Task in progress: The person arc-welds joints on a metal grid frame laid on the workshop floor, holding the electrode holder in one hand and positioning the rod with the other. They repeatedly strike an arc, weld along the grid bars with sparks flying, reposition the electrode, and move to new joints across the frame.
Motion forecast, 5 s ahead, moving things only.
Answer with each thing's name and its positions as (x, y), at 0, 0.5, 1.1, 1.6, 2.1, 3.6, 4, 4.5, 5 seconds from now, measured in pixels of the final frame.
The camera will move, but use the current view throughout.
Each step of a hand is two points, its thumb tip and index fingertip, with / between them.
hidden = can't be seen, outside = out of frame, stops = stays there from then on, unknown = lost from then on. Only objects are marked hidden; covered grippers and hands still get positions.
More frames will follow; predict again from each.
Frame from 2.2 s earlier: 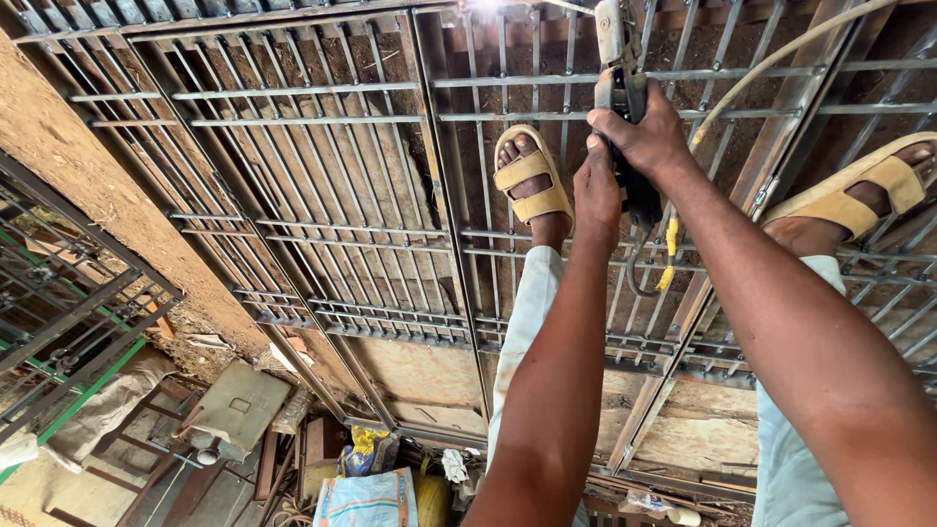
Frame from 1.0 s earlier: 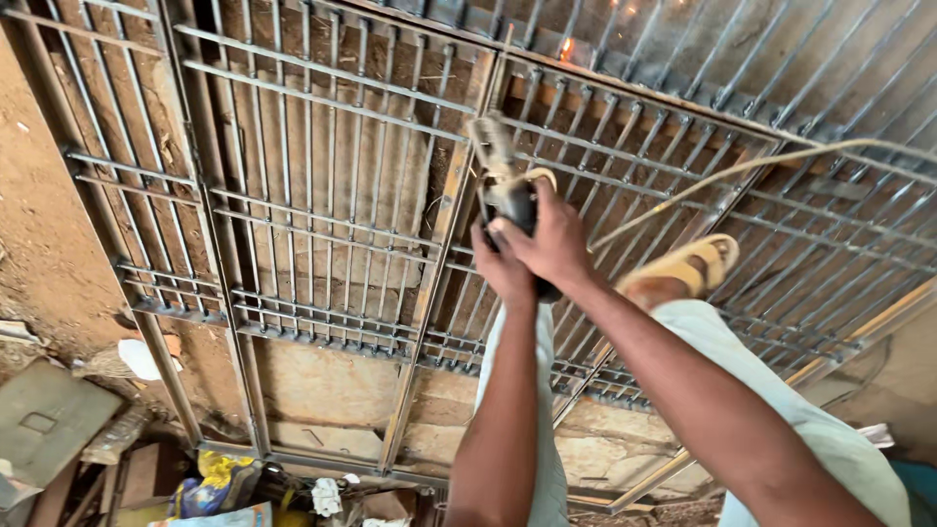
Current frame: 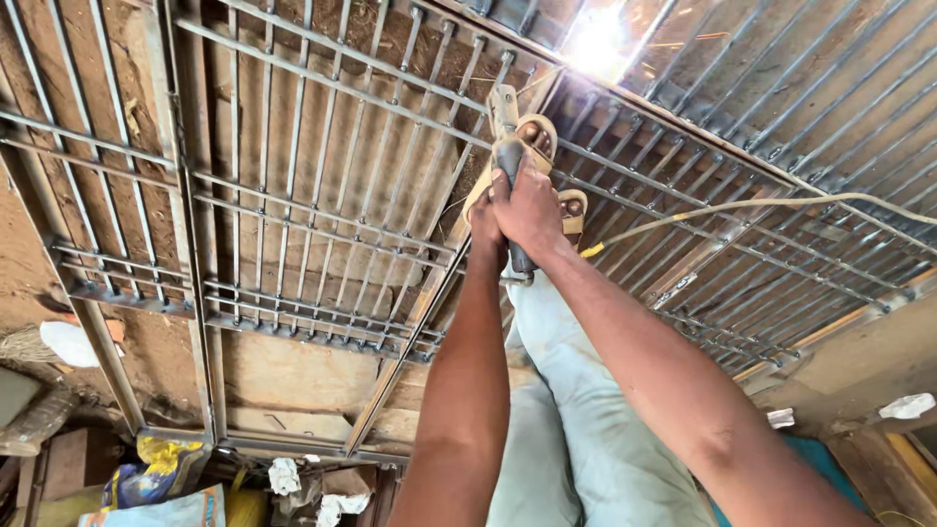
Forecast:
welding electrode holder with rod and cable: (509, 158) (508, 159) (508, 157) (506, 155) (506, 152) (498, 142) (497, 135) (468, 119) (463, 131)
left hand: (501, 178)/(513, 178) (501, 179)/(511, 176) (501, 175)/(512, 175) (498, 185)/(507, 181) (496, 183)/(502, 175) (474, 155)/(472, 170) (474, 152)/(480, 167) (449, 139)/(451, 139) (456, 152)/(467, 156)
right hand: (496, 168)/(527, 146) (490, 171)/(526, 145) (491, 170)/(526, 148) (487, 165)/(522, 143) (484, 159)/(515, 145) (472, 126)/(498, 121) (474, 118)/(501, 121) (435, 107)/(466, 94) (433, 117)/(475, 104)

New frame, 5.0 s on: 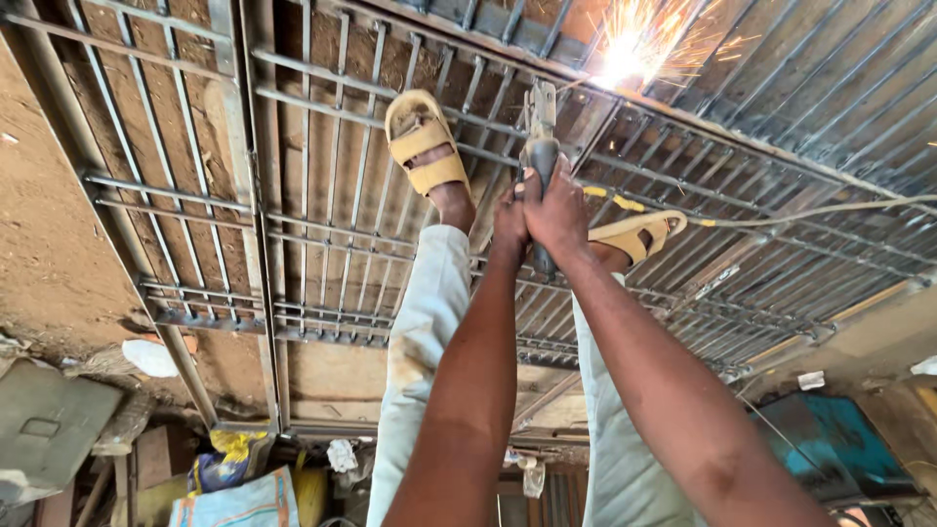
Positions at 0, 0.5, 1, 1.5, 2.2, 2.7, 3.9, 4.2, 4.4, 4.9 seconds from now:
welding electrode holder with rod and cable: (542, 158) (544, 153) (544, 148) (545, 143) (545, 141) (546, 136) (546, 129) (546, 127) (547, 124) (548, 117)
left hand: (530, 174)/(536, 173) (529, 171)/(533, 166) (525, 170)/(526, 167) (524, 166)/(526, 166) (526, 156)/(522, 155) (523, 156)/(526, 160) (521, 154)/(519, 156) (522, 155)/(530, 160) (521, 150)/(528, 156) (523, 145)/(530, 159)
right hand: (525, 157)/(561, 138) (526, 158)/(560, 143) (522, 153)/(553, 142) (523, 148)/(549, 143) (519, 140)/(546, 138) (523, 134)/(547, 137) (524, 124)/(544, 138) (525, 122)/(547, 131) (525, 118)/(549, 126) (526, 106)/(546, 122)

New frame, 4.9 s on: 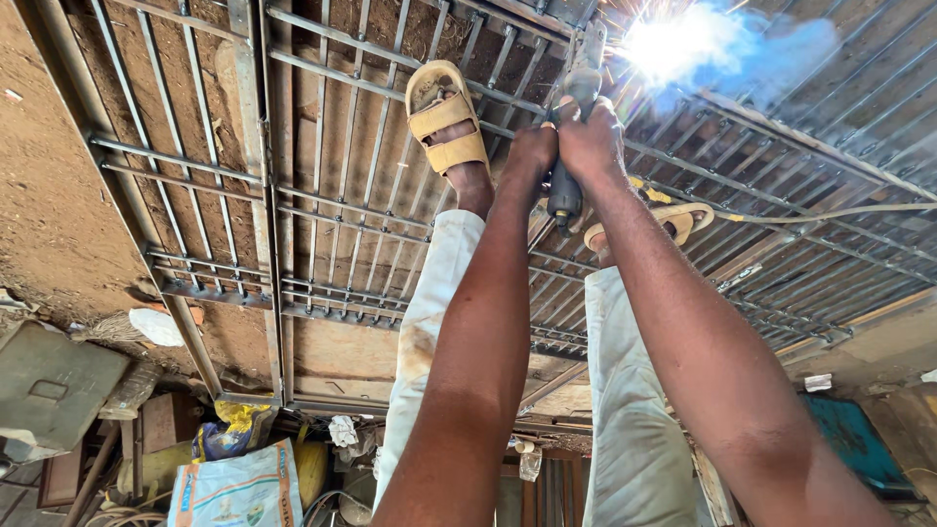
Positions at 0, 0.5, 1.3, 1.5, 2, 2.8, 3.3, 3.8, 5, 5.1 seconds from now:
welding electrode holder with rod and cable: (580, 95) (578, 99) (553, 114) (551, 114) (548, 115) (539, 102) (542, 97) (544, 92) (549, 89) (550, 88)
left hand: (549, 125)/(555, 140) (550, 115)/(553, 120) (530, 134)/(541, 142) (531, 136)/(543, 150) (529, 136)/(542, 141) (522, 117)/(538, 132) (523, 113)/(534, 136) (523, 111)/(530, 140) (528, 111)/(540, 143) (526, 108)/(538, 143)
right hand: (561, 80)/(579, 100) (556, 88)/(593, 76) (529, 113)/(561, 110) (527, 116)/(560, 116) (524, 120)/(552, 123) (510, 100)/(538, 103) (513, 96)/(539, 104) (517, 98)/(537, 109) (524, 85)/(551, 94) (526, 87)/(551, 97)

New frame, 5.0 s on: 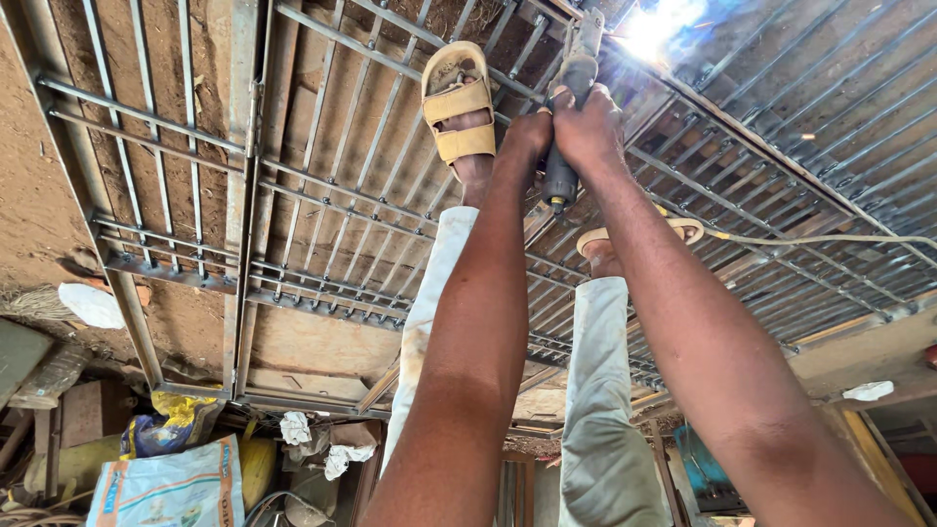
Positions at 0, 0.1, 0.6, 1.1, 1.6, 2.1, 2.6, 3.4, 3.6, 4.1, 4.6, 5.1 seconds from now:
welding electrode holder with rod and cable: (575, 85) (576, 84) (572, 74) (572, 69) (575, 70) (585, 85) (571, 137) (755, 29) (738, 26) (730, 8) outside outside
left hand: (547, 106)/(553, 141) (546, 103)/(552, 141) (546, 102)/(548, 129) (546, 91)/(549, 122) (550, 92)/(547, 120) (556, 85)/(542, 104) (570, 188)/(519, 158) (742, 236)/(693, 181) (739, 244)/(703, 192) (721, 236)/(685, 195) (709, 237)/(672, 199) (688, 235)/(648, 193)
right hand: (558, 76)/(580, 90) (559, 78)/(579, 93) (555, 68)/(567, 86) (558, 50)/(573, 69) (564, 51)/(571, 69) (588, 69)/(579, 77) (579, 155)/(582, 132) (717, 106)/outside (713, 100)/outside (697, 81)/outside (707, 58)/outside (705, 52)/outside

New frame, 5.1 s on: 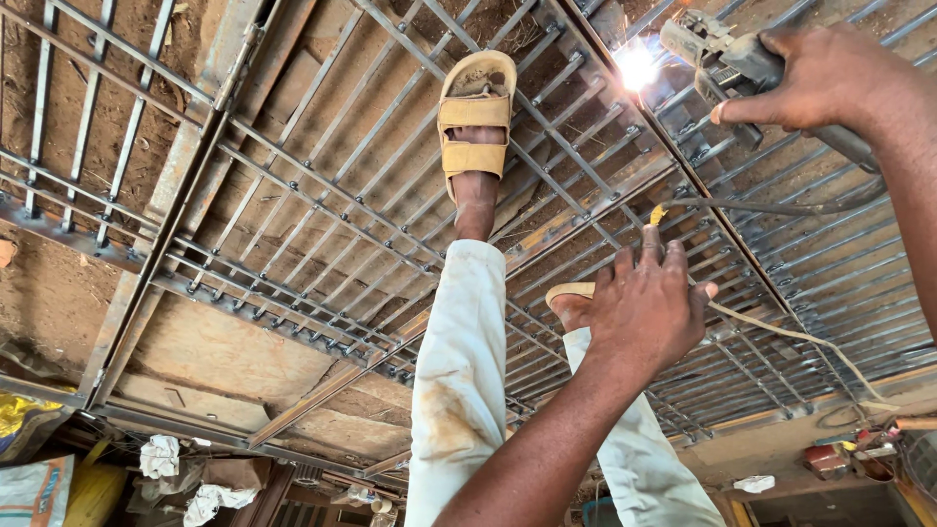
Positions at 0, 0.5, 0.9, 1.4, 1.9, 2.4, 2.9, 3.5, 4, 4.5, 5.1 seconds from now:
welding electrode holder with rod and cable: (748, 62) (749, 61) (743, 57) (739, 52) (731, 62) (719, 63) (709, 72) (725, 72) (729, 13) (710, 28) (711, 25)
left hand: (710, 288)/(668, 241) (712, 287)/(666, 252) (713, 289)/(667, 255) (706, 287)/(661, 247) (703, 283)/(657, 239) (715, 282)/(671, 241) (697, 269)/(659, 236) (651, 240)/(617, 228) (726, 179)/(658, 112) (766, 117)/(680, 80) (761, 106)/(672, 75)
right hand: (726, 126)/(777, 46) (730, 114)/(786, 52) (719, 113)/(773, 34) (715, 112)/(775, 30) (711, 122)/(764, 25) (703, 123)/(751, 27) (694, 123)/(740, 48) (687, 129)/(722, 63) (712, 92)/outside (701, 90)/(727, 15) (699, 89)/outside

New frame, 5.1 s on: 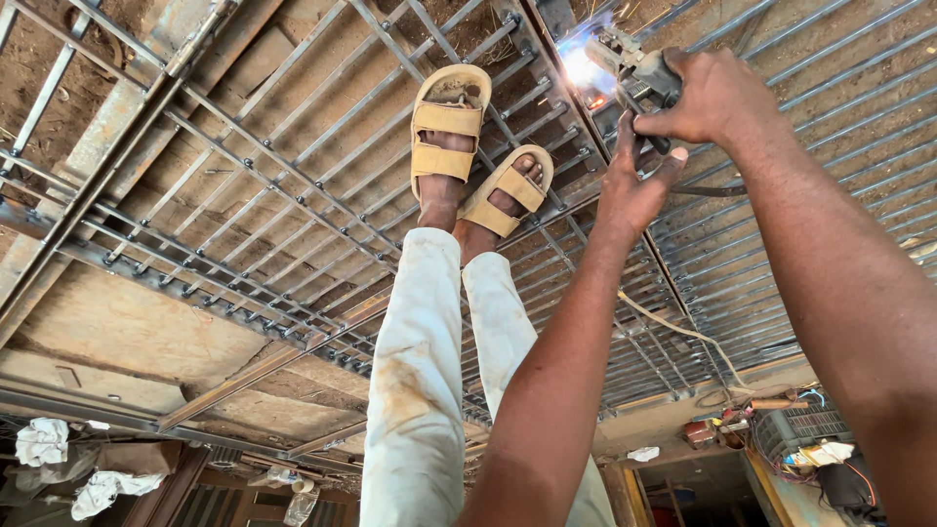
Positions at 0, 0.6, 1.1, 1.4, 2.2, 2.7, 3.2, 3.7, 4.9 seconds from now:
welding electrode holder with rod and cable: (654, 79) (656, 75) (654, 76) (654, 77) (654, 76) (656, 78) (656, 76) (654, 76) (632, 54)
left hand: (685, 156)/(620, 115) (690, 150)/(622, 113) (689, 147)/(621, 113) (688, 145)/(619, 117) (687, 143)/(622, 105) (686, 144)/(624, 110) (691, 136)/(623, 106) (693, 134)/(653, 104) (669, 121)/(598, 87)
right hand: (640, 132)/(673, 56) (640, 132)/(675, 57) (641, 130)/(673, 60) (638, 132)/(675, 58) (640, 129)/(672, 67) (640, 132)/(674, 61) (645, 128)/(680, 66) (639, 135)/(663, 65) (622, 104)/(654, 34)

